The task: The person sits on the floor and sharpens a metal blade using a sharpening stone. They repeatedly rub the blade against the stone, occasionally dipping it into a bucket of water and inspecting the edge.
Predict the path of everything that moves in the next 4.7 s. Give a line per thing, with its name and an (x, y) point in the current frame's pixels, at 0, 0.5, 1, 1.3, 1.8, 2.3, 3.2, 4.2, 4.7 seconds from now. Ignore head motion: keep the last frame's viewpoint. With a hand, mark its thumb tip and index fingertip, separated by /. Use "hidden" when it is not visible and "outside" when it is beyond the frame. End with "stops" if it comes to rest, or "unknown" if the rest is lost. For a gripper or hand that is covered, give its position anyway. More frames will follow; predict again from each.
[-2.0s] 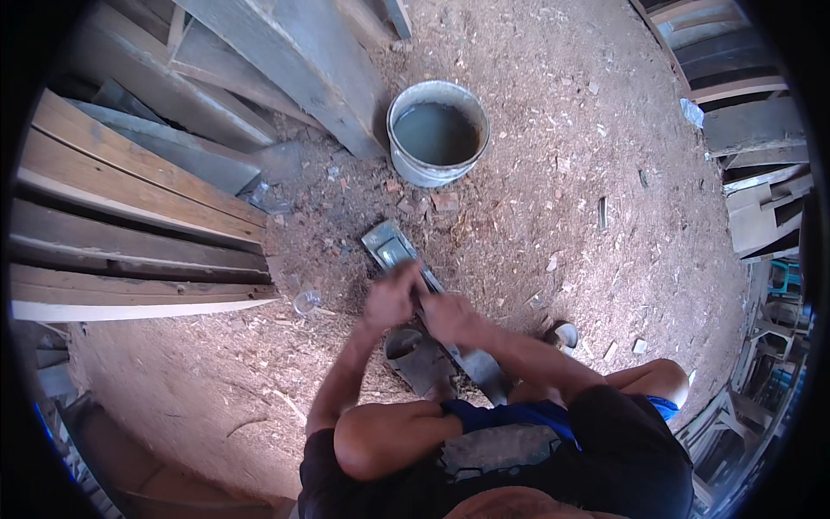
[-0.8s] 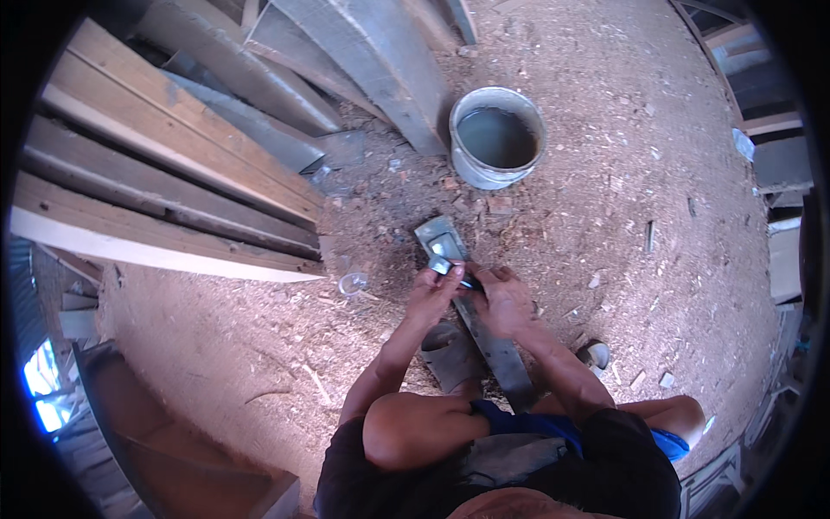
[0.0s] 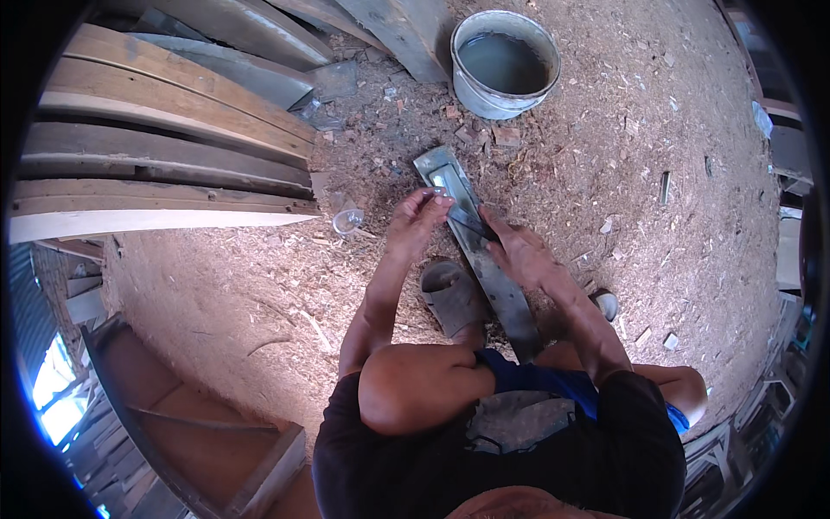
metal chisel: (472, 230) (463, 213) (473, 241) (475, 252) (474, 236) (469, 233) stops
left hand: (437, 196)/(441, 192) (454, 220)/(460, 182) (462, 246)/(467, 212) (460, 253)/(465, 218) (454, 210)/(457, 199) (436, 212)/(443, 191) (443, 209)/(442, 184) stops
right hand: (496, 246)/(486, 205) (476, 215)/(468, 195) (485, 247)/(477, 226) (486, 258)/(477, 232) (482, 246)/(480, 225) (474, 243)/(468, 244) (466, 242)/(462, 257) stops

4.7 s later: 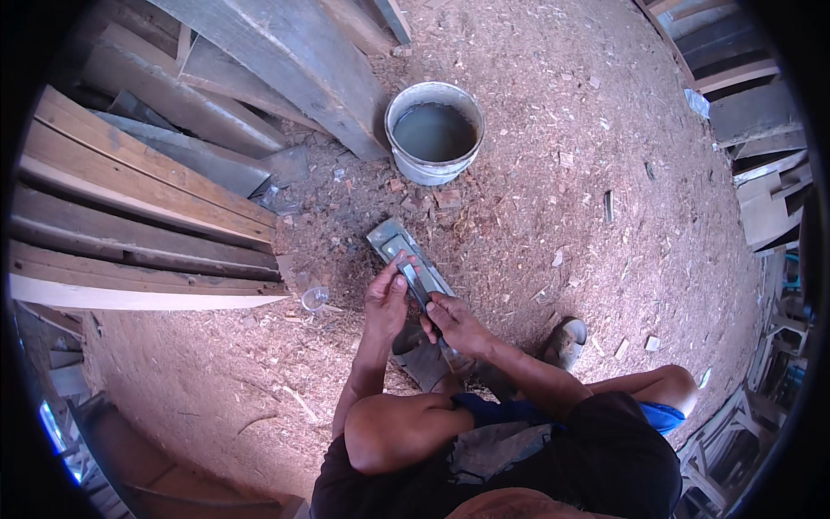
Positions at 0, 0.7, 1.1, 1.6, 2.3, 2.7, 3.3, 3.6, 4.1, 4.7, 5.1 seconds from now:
metal chisel: (421, 296) (431, 298) (446, 306) (445, 310) (449, 309) (434, 300) (425, 277) (454, 337) (452, 336) (424, 279) (446, 325)
left hand: (402, 277)/(400, 253) (402, 282)/(402, 270) (387, 302)/(423, 289) (390, 313)/(433, 302) (400, 303)/(432, 296) (398, 277)/(393, 275) (412, 273)/(419, 247) (440, 318)/(443, 295) (443, 321)/(444, 298) (422, 281)/(425, 256) (441, 311)/(439, 282)
right hand: (427, 303)/(424, 317) (446, 315)/(444, 289) (462, 312)/(455, 296) (463, 314)/(454, 297) (463, 318)/(457, 296) (455, 312)/(436, 278) (432, 300)/(425, 271) (458, 341)/(450, 307) (455, 342)/(452, 309) (434, 302)/(429, 263) (450, 328)/(442, 289)

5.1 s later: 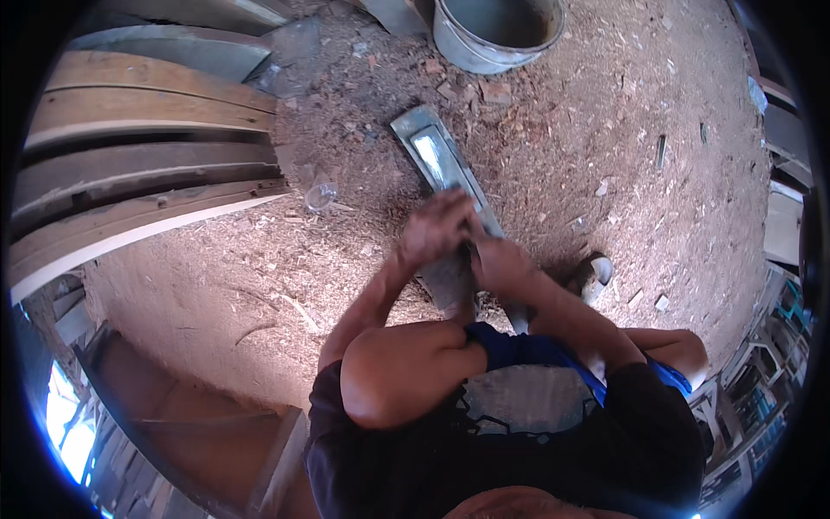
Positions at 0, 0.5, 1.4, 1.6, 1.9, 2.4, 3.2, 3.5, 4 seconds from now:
metal chisel: (469, 239) (464, 236) (469, 252) (439, 161) (466, 253) (468, 247) (440, 174) stops
left hand: (464, 220)/(467, 188) (461, 217)/(460, 189) (463, 228)/(464, 202) (441, 168)/(443, 131) (461, 231)/(465, 203) (455, 223)/(464, 198) (437, 178)/(442, 142) stops
right hand: (473, 243)/(470, 197) (469, 241)/(466, 196) (477, 259)/(470, 205) (455, 188)/(447, 141) (475, 262)/(470, 215) (477, 258)/(470, 213) (457, 203)/(448, 159) (457, 197)/(448, 153) (448, 196)/(446, 147)

